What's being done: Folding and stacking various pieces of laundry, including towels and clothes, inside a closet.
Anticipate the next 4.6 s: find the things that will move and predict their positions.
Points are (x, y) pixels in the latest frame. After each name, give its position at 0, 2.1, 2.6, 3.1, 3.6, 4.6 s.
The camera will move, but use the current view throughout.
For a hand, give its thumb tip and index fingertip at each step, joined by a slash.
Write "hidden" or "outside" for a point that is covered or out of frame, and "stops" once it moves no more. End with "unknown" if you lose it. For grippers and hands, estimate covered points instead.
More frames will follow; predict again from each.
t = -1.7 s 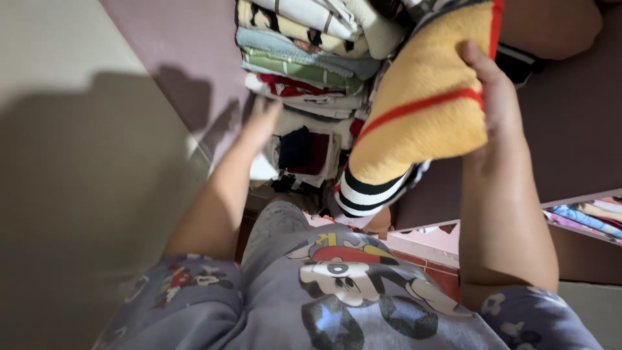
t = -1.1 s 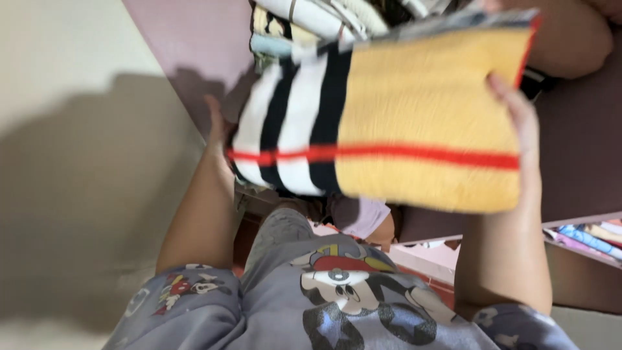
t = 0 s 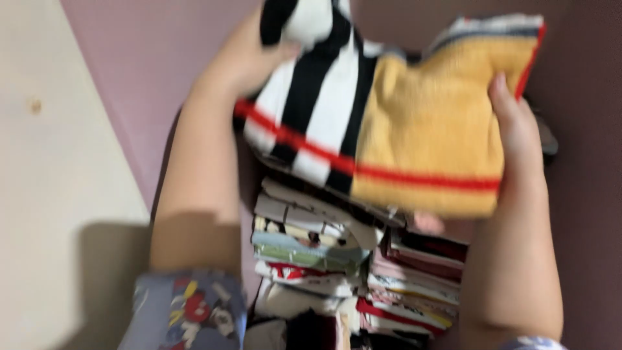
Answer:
right hand: (500, 76)/(476, 72) (402, 244)/(407, 245) outside outside outside outside

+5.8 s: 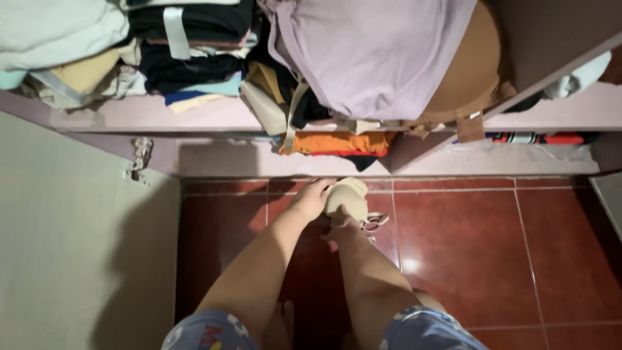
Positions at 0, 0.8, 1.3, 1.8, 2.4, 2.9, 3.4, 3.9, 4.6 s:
cream bra: (347, 201) (346, 233) (190, 184) (310, 200) (12, 16) (213, 24) (213, 14) (193, 4) (201, 14)
lilac bra: (374, 53) (374, 53) (374, 53) (374, 53) (374, 53) (435, 111) (415, 132) (429, 85) hidden
left hand: (328, 188)/(334, 179) (288, 214)/(293, 188) (71, 144)/(140, 46) (46, 141)/(246, 108) outside (188, 43)/outside (221, 85)/outside (209, 104)/outside (210, 91)/(205, 36)
right hand: (332, 196)/(336, 195) (380, 269)/(370, 215) unknown

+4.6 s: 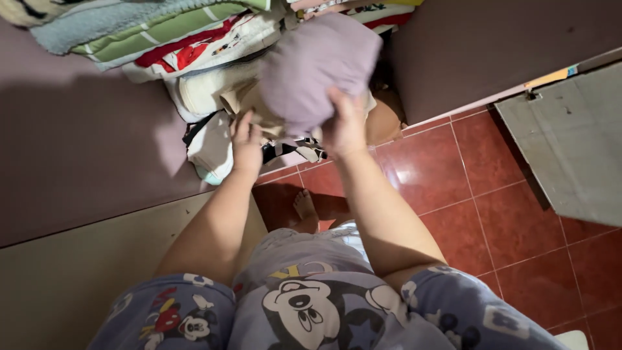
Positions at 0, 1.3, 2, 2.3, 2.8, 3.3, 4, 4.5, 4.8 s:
lilac bra: (316, 73) (274, 94) stops
taupe beige bra: hidden (333, 110) (321, 75) (230, 80) (232, 83) (222, 79) stops
dark olive bra: (362, 70) (362, 70) (362, 70) (362, 70) (362, 70) (362, 70) (360, 68) (364, 80) (344, 71)
left hand: (258, 126)/(251, 109) (263, 152)/(261, 156) (240, 115)/(231, 103) (167, 109)/(161, 94) (248, 128)/(242, 99) (289, 112)/(290, 91) (330, 106)/(335, 95) (339, 85)/(330, 81) (337, 87)/(333, 85)
right hand: (335, 91)/(341, 69) (331, 127)/(330, 131) (366, 90)/(371, 59) (269, 83)/(267, 67) (313, 101)/(325, 92) (363, 87)/(377, 89) (362, 64)/(364, 79) (381, 102)/(379, 85) (391, 124)/(395, 121)

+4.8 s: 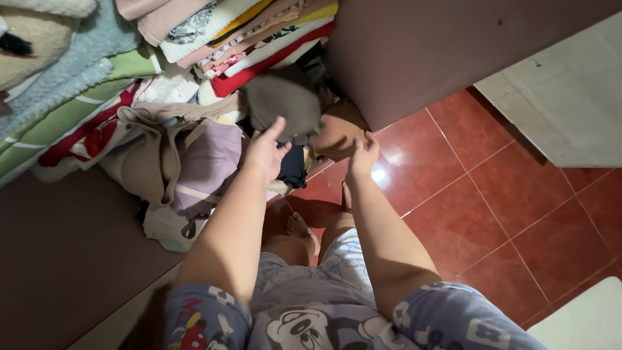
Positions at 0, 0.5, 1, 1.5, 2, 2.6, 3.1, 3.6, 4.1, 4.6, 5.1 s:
dark olive bra: (285, 102) (286, 98) (328, 100) (306, 114) (309, 120) (315, 115) (306, 117) (278, 146) stops
brown bra: (339, 131) (339, 107) (331, 125) (316, 161) (316, 161) (316, 161) (316, 161) (316, 161) (316, 161) hidden hidden
black bra: (292, 165) (292, 165) (292, 165) (292, 165) (292, 165) (292, 165) (292, 165) (292, 165) (244, 164) (257, 160) (285, 127)
left hand: (282, 120)/(279, 117) (273, 121)/(270, 112) (310, 108)/(305, 94) (293, 99)/(301, 89) (294, 140)/(284, 136) (314, 129)/(300, 95) (316, 136)/(306, 104) (259, 196)/(254, 180) (253, 191)/(239, 182) (247, 187)/(243, 186) (281, 148)/(298, 136)
right hand: (352, 135)/(356, 131) (334, 118)/(343, 119) (359, 113)/(345, 108) (334, 102)/(330, 84) (327, 119)/(328, 115) (336, 130)/(321, 126) (341, 132)/(321, 134) (282, 175)/(287, 168) (254, 184)/(258, 168) (287, 181)/(279, 157) (321, 134)/(329, 106)

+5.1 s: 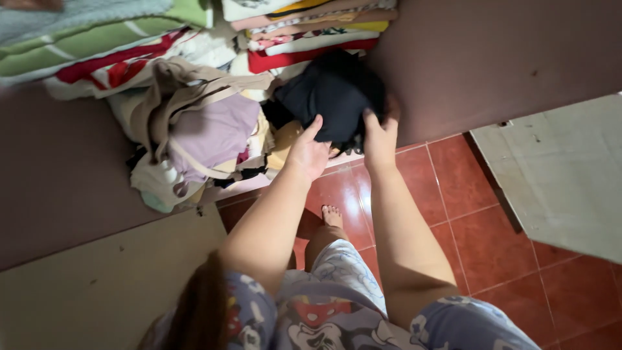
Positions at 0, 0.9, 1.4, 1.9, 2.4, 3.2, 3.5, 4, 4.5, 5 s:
black bra: (332, 97) (348, 103) (363, 78) (374, 95) (366, 112) (381, 101) (379, 91) (349, 89) stops
pale orange bra: (284, 144) (284, 144) (284, 144) (284, 144) (284, 144) (284, 144) (284, 144) (284, 144) (297, 120) (307, 136)
left hand: (321, 118)/(335, 113) (348, 100)/(335, 91) (331, 94)/(346, 89) (332, 115)/(345, 110) (343, 129)/(341, 115) (362, 120)/(327, 91) (352, 109)/(345, 86) (300, 140)/(288, 126) (294, 152)/(280, 135) (304, 151)/(287, 133)
right hand: (365, 114)/(379, 91) (363, 120)/(365, 89) (367, 127)/(400, 78) (383, 106)/(381, 92) (384, 132)/(381, 126) (385, 147)/(361, 139) (368, 123)/(349, 111) (318, 152)/(313, 151) (307, 142)/(316, 141) (323, 154)/(323, 152)

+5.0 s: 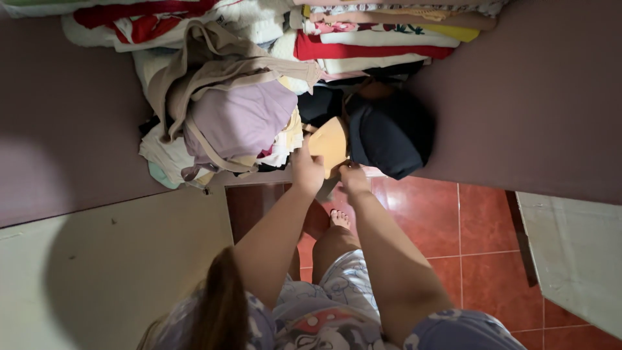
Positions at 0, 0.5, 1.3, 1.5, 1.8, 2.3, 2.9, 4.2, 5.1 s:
lilac bra: (240, 120) (240, 120) (240, 120) (240, 120) (232, 125) (231, 117) (303, 95) (300, 143) hidden
taupe beige bra: (194, 70) (194, 70) (194, 70) (194, 70) (183, 85) (183, 61) (225, 112) (329, 110) (324, 123)
black bra: (391, 131) (387, 125) (360, 116) (342, 140) stops
pale orange bra: (328, 144) (330, 141) (288, 160) (288, 160) (288, 160) (288, 160) (288, 160) hidden hidden
left hand: (321, 156)/(307, 133) (314, 149)/(321, 119) (284, 170)/(287, 145) (192, 147)/(162, 122) (188, 120)/(118, 72) (173, 107)/(139, 83) (176, 148)/(123, 108) (252, 170)/(257, 138) (269, 160)/(278, 142)
right hand: (341, 162)/(341, 159) (382, 159)/(381, 134) (334, 127)/(346, 104) (262, 119)/(276, 119) (239, 123)/(255, 119) (234, 129)/(245, 112) (254, 131)/(274, 79) (359, 86)/(353, 85) (306, 166)/(301, 130)

